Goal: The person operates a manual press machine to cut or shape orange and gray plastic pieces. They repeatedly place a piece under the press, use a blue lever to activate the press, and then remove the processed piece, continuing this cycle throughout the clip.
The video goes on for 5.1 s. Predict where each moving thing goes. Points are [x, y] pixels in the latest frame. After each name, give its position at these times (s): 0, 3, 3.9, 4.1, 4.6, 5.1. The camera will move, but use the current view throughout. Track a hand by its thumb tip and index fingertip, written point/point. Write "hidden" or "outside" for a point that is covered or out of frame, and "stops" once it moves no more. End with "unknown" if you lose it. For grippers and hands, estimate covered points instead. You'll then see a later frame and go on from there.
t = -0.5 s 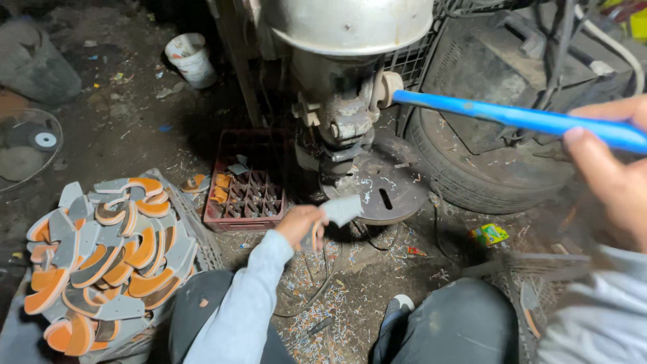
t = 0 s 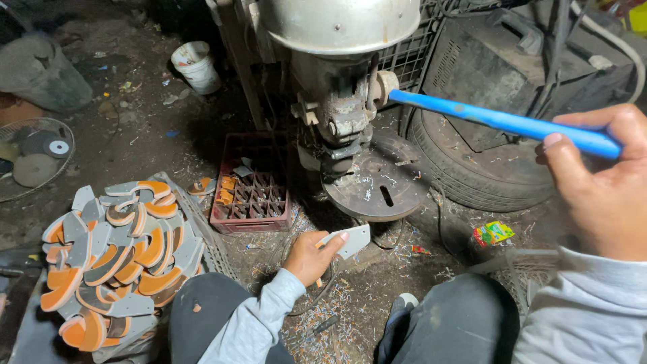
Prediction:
blue press lever: [508, 122] [487, 124] [538, 122] [532, 127] [510, 159] [474, 177]
orange and gray curved plastic piece: [175, 271] [187, 269] [338, 212] stops
left hand: [344, 238]/[334, 253] [186, 285]/[176, 281] [334, 229]/[329, 219] [330, 229]/[325, 218] stops
right hand: [553, 136]/[563, 127] [548, 153]/[548, 150] [585, 127]/[594, 127] [585, 136]/[592, 133] [558, 187]/[567, 183] [507, 222]/[517, 213]

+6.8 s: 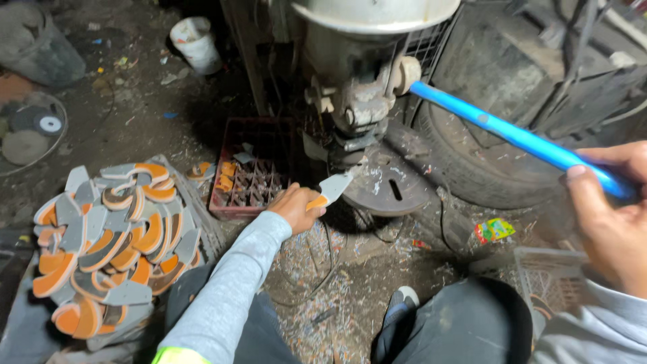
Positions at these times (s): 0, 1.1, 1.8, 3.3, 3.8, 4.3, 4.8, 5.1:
blue press lever: [521, 139] [456, 165] [533, 125] [514, 147] [484, 162] [466, 167] [540, 128] [533, 134]
orange and gray curved plastic piece: [329, 191] [328, 191] [341, 184] [348, 186] [347, 185] [349, 186] [346, 187] [341, 183]
left hand: [322, 210]/[321, 196] [322, 210]/[319, 196] [335, 202]/[332, 193] [340, 204]/[337, 194] [340, 203]/[337, 193] [342, 203]/[340, 191] [341, 202]/[337, 193] [336, 200]/[331, 194]
right hand: [573, 183]/[582, 185] [482, 221]/[492, 213] [599, 160]/[597, 151] [570, 194]/[575, 196] [525, 220]/[536, 209] [498, 222]/[503, 214] [612, 155]/[612, 150] [599, 172]/[601, 164]

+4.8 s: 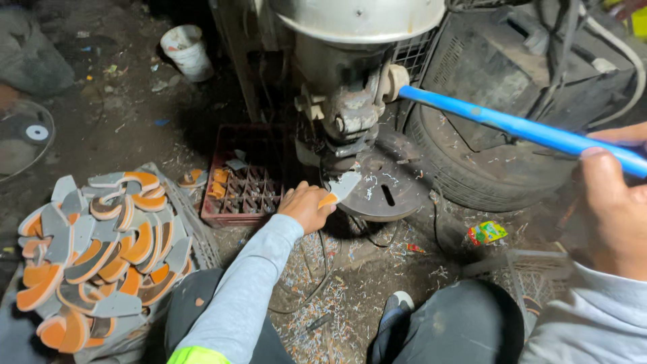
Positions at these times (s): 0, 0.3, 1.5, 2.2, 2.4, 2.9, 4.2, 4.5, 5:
blue press lever: [524, 127] [518, 133] [495, 161] [445, 163] [508, 152] [455, 169] [518, 108] [520, 109] [485, 163]
orange and gray curved plastic piece: [339, 191] [334, 187] [336, 187] [334, 185] [337, 184] [334, 190] [357, 224] [352, 215] [339, 195]
left hand: [334, 206]/[330, 197] [329, 204]/[324, 198] [329, 203]/[324, 191] [328, 201]/[325, 190] [327, 202]/[324, 191] [328, 203]/[327, 194] [341, 246]/[340, 226] [337, 236]/[335, 222] [329, 214]/[328, 204]
right hand: [594, 151]/[594, 147] [582, 168]/[584, 161] [540, 206]/[551, 208] [480, 222]/[486, 214] [563, 193]/[571, 188] [488, 226]/[494, 217] [622, 124]/[601, 127] [616, 136]/[599, 138] [534, 204]/[538, 205]

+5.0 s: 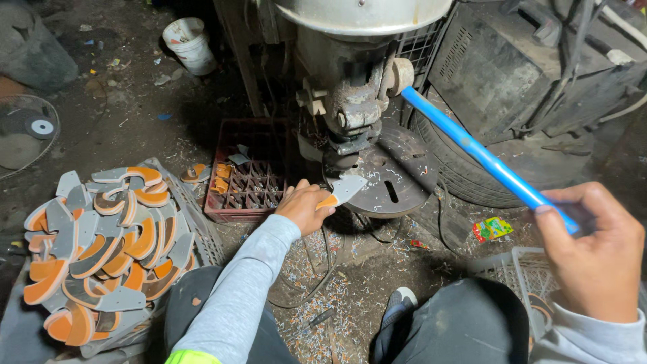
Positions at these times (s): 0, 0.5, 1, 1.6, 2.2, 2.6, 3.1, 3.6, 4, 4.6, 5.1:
blue press lever: [490, 161] [491, 158] [467, 168] [460, 168] [453, 164] [521, 139] [514, 148] [483, 163] [445, 165] [468, 168] [518, 128]
left hand: [331, 212]/[330, 201] [331, 205]/[329, 196] [333, 208]/[330, 197] [332, 208]/[330, 197] [334, 207]/[331, 196] [333, 206]/[331, 198] [328, 201]/[326, 190] [327, 201]/[325, 188] [328, 201]/[326, 190] [327, 202]/[325, 191] [322, 206]/[321, 193]
right hand: [540, 203]/[544, 204] [544, 204]/[549, 201] [509, 223]/[516, 218] [500, 224]/[507, 217] [495, 225]/[500, 217] [585, 180]/[581, 183] [577, 182]/[577, 184] [530, 214]/[534, 213] [479, 225]/[483, 218] [507, 220]/[515, 220] [609, 169]/[595, 166]

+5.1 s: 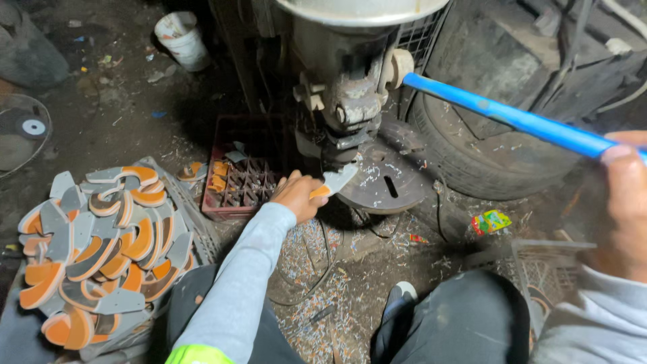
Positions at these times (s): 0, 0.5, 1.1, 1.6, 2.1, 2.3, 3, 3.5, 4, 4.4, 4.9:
blue press lever: [528, 121] [529, 134] [469, 159] [499, 150] [493, 158] [521, 91] [529, 89] [502, 154] [474, 161] [509, 145] [481, 160]
orange and gray curved plastic piece: [333, 183] [323, 188] [323, 186] [323, 185] [323, 186] [346, 238] [330, 183] [338, 181] stops
left hand: [325, 199]/[324, 186] [313, 207]/[312, 197] [314, 205]/[313, 193] [316, 206]/[314, 194] [312, 204]/[313, 192] [328, 249]/[336, 242] [317, 179]/[324, 187] [326, 175]/[332, 186] stops
right hand: [621, 163]/[607, 160] [605, 171]/[597, 171] [507, 223]/[512, 215] [558, 212]/[561, 216] [539, 208]/[546, 202] [601, 159]/[605, 155] [591, 163]/[586, 162] [564, 204]/[567, 205] [513, 219]/[517, 214] [579, 203]/[578, 207] [524, 211]/[529, 207]

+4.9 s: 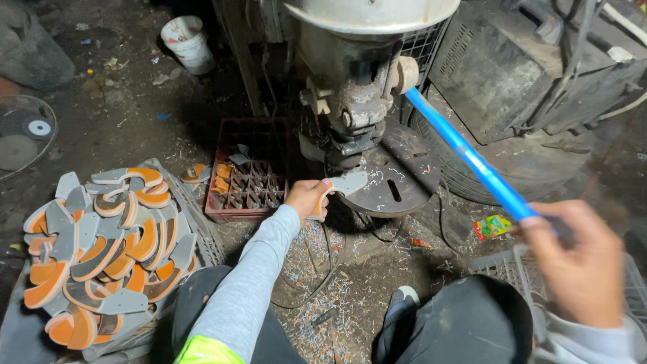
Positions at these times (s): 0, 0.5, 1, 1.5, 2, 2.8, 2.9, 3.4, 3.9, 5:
blue press lever: [482, 166] [450, 162] [529, 111] [520, 149] [458, 163] [454, 161] [473, 161] [483, 157] [517, 117] [452, 161]
orange and gray curved plastic piece: [340, 185] [339, 184] [336, 180] [338, 180] [339, 181] [341, 179] [341, 179] [341, 180] [331, 185] [323, 190]
left hand: [328, 179]/[333, 193] [328, 180]/[333, 193] [324, 177]/[332, 187] [324, 176]/[331, 188] [326, 175]/[331, 187] [327, 174]/[333, 186] [327, 173]/[331, 186] [326, 175]/[331, 187] [320, 181]/[327, 193] [311, 187]/[318, 194]
right hand: [526, 217]/[530, 212] [491, 222]/[493, 216] [646, 138]/[621, 142] [598, 186]/[590, 190] [500, 220]/[500, 213] [490, 218]/[489, 213] [531, 215]/[529, 209] [549, 213]/[542, 212] [637, 151]/[607, 158] [494, 225]/[493, 217]

